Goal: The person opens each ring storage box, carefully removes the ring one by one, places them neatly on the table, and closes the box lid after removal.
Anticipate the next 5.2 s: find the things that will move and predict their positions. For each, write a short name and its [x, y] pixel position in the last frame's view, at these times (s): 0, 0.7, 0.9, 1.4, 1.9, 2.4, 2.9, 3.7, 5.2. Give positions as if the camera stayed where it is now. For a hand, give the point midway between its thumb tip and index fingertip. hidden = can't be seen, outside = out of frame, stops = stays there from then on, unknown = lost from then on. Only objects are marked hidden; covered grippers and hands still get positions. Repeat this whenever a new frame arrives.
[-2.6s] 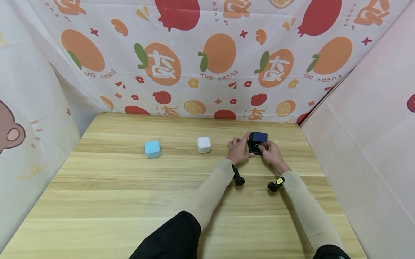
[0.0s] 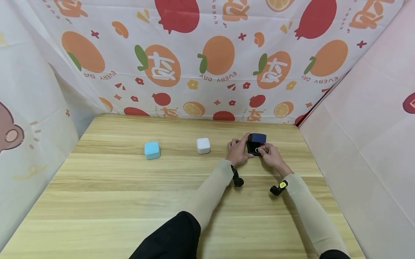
small silver ring: [257, 150] [258, 152] [257, 153] [257, 154] [257, 156] [257, 159] stops
right hand: [250, 151] [250, 153] [250, 154] [249, 154] [250, 157] [249, 159] [249, 160] stops

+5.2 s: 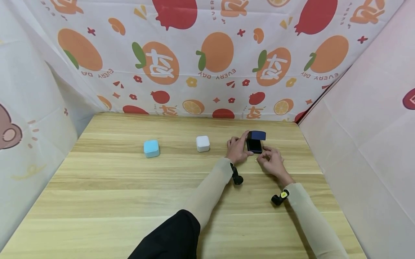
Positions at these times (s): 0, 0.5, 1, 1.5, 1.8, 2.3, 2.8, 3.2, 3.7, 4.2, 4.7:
left hand: [241, 141] [240, 141] [239, 142] [239, 144] [238, 144] [234, 142] [224, 130] [216, 124] [203, 122] [192, 124] [184, 126]
right hand: [249, 161] [249, 160] [250, 158] [252, 155] [254, 152] [260, 144] [260, 131] [253, 124] [245, 120] [236, 120] [227, 121]

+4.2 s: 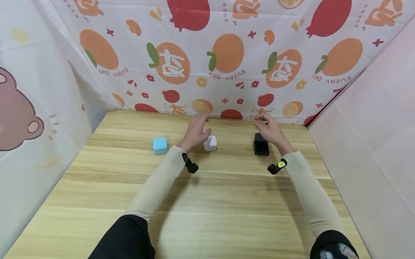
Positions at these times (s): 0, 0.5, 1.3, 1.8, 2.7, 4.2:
left hand: [200, 123] [193, 125] [188, 129] [189, 130] [191, 137] [194, 143]
right hand: [244, 120] [235, 121] [222, 124] [219, 126] [211, 131] [204, 141]

